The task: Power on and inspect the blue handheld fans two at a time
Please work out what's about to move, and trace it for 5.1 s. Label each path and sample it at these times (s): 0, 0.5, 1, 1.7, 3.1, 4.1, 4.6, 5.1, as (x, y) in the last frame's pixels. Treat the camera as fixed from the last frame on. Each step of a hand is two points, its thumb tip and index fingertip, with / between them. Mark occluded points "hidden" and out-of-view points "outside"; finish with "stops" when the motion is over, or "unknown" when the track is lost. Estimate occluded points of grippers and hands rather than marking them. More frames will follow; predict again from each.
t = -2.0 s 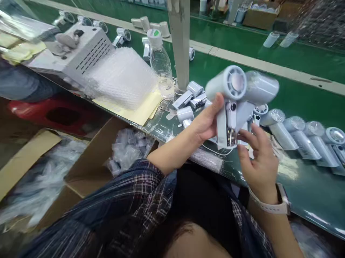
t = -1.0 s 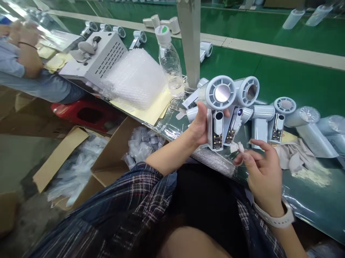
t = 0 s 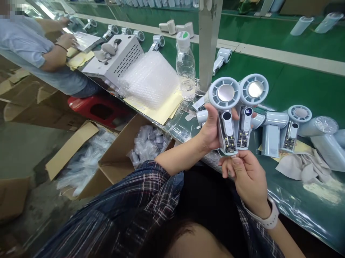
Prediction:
light blue handheld fan: (225, 113) (225, 116) (219, 116) (212, 122) (251, 131) (245, 136) stops
light blue handheld fan: (249, 108) (249, 111) (247, 112) (242, 117) (294, 143) (276, 152) (278, 154) (281, 155)
white charging cable: (232, 158) (234, 161) (245, 156) (239, 163) (249, 166) hidden hidden hidden
left hand: (203, 93)/(232, 120) (199, 96)/(231, 123) (195, 98)/(227, 126) (191, 105)/(222, 130) (249, 143)/(248, 137) (249, 158)/(243, 142) (252, 155)/(244, 139) (251, 153)/(244, 138)
right hand: (234, 154)/(231, 164) (234, 161)/(232, 172) (245, 158)/(239, 163) (237, 164)/(233, 166) (270, 163)/(272, 149) (263, 163)/(264, 152) (266, 162)/(266, 155) (269, 160)/(266, 154)

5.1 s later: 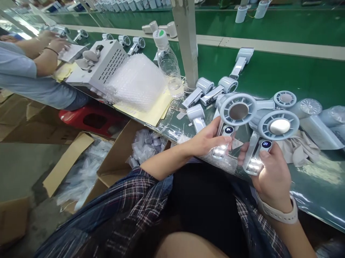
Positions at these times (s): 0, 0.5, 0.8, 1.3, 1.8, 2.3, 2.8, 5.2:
light blue handheld fan: (231, 125) (227, 123) (227, 122) (229, 125) (245, 128) (246, 118) (266, 119) hidden
light blue handheld fan: (268, 140) (271, 138) (267, 139) (271, 142) (274, 140) (293, 136) (305, 134) hidden
light blue handheld fan: hidden (202, 58) (202, 58) (202, 58) (202, 58) (202, 58) (202, 58) (226, 58)
left hand: (237, 141)/(232, 128) (231, 146)/(226, 130) (231, 145)/(227, 131) (235, 134)/(224, 125) (239, 134)/(233, 125) (247, 116)/(254, 120) (261, 129)/(247, 119) (246, 70)/(235, 54)
right hand: (258, 147)/(255, 141) (256, 152)/(258, 142) (255, 151)/(257, 143) (278, 147)/(256, 145) (279, 141)/(260, 135) (311, 134)/(275, 135) (303, 132)/(300, 120) unknown

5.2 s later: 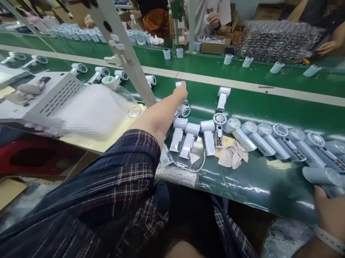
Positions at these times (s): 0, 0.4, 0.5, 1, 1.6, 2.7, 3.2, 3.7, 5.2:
light blue handheld fan: (223, 97) (226, 97) (225, 97) (204, 85) (150, 119) (147, 127) (144, 129) (147, 134) (191, 162)
light blue handheld fan: (181, 88) (215, 88) (215, 88) (205, 99) (179, 109) (179, 118) (179, 120) (180, 121) (209, 171)
white charging cable: (197, 166) (198, 160) (195, 158) (196, 159) (203, 152) (192, 160) (195, 160) (196, 164) hidden
left hand: (196, 97)/(187, 85) (231, 99)/(218, 94) (232, 101)/(220, 95) (210, 91)/(207, 91) (135, 107)/(175, 114) (135, 115)/(173, 129) (133, 117)/(171, 129) (132, 135)/(171, 137) (183, 146)/(196, 177)

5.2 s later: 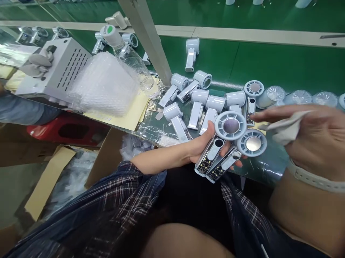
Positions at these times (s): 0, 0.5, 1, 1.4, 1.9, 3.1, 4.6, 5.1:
light blue handheld fan: (221, 140) (219, 150) (249, 162) (214, 113) (216, 115) (212, 115) (220, 118) (224, 114)
light blue handheld fan: (240, 152) (238, 158) (264, 122) (260, 127) (245, 127) (248, 134) (248, 128) (256, 125)
light gray wiping cloth: (286, 129) (238, 136) (274, 137) (274, 137) (274, 137) (274, 137) (274, 137) hidden
left hand: (208, 121)/(221, 157) (220, 128)/(227, 160) (236, 171)/(237, 146) (219, 135)/(220, 116) (219, 142)/(218, 123) (215, 134)/(215, 117) (209, 120)/(211, 119) (226, 135)/(235, 119)
right hand: (290, 111)/(256, 113) (236, 118)/(227, 125) (237, 154)/(240, 138) (239, 143)/(239, 133) (230, 142)/(233, 130) (236, 143)/(236, 131) (255, 132)/(235, 127) (265, 124)/(242, 129)

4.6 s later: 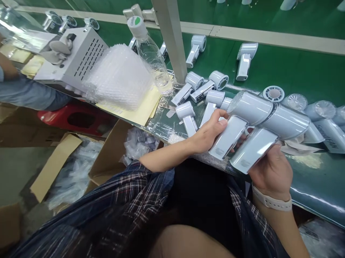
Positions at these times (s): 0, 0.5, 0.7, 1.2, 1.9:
light blue handheld fan: (240, 122) (248, 118) (249, 114) (262, 118) (247, 144)
light blue handheld fan: (270, 135) (283, 133) (296, 131) (308, 132) (299, 162)
left hand: (231, 122)/(228, 122) (255, 141)/(256, 124) (248, 114)/(254, 116) (247, 134)/(240, 118) (246, 135)/(261, 128)
right hand: (278, 140)/(253, 133) (294, 133)/(265, 136) (318, 135)/(275, 135) (294, 133)/(295, 132) (253, 158)/(305, 130)

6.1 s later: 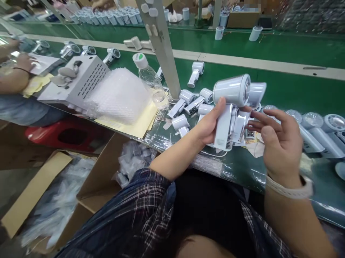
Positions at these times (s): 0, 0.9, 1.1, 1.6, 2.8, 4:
light blue handheld fan: (229, 108) (202, 109) (201, 113) (195, 114) (228, 152) (220, 125)
light blue handheld fan: (248, 108) (223, 101) (219, 101) (214, 106) (263, 137) (248, 138)
left hand: (221, 92)/(245, 106) (176, 99)/(211, 117) (179, 109)/(210, 119) (166, 99)/(203, 120) (217, 152)/(227, 130) (226, 144)/(221, 129)
right hand: (268, 125)/(267, 108) (212, 149)/(211, 155) (215, 146)/(213, 157) (213, 147)/(212, 154) (228, 146)/(229, 129) (234, 149)/(235, 136)

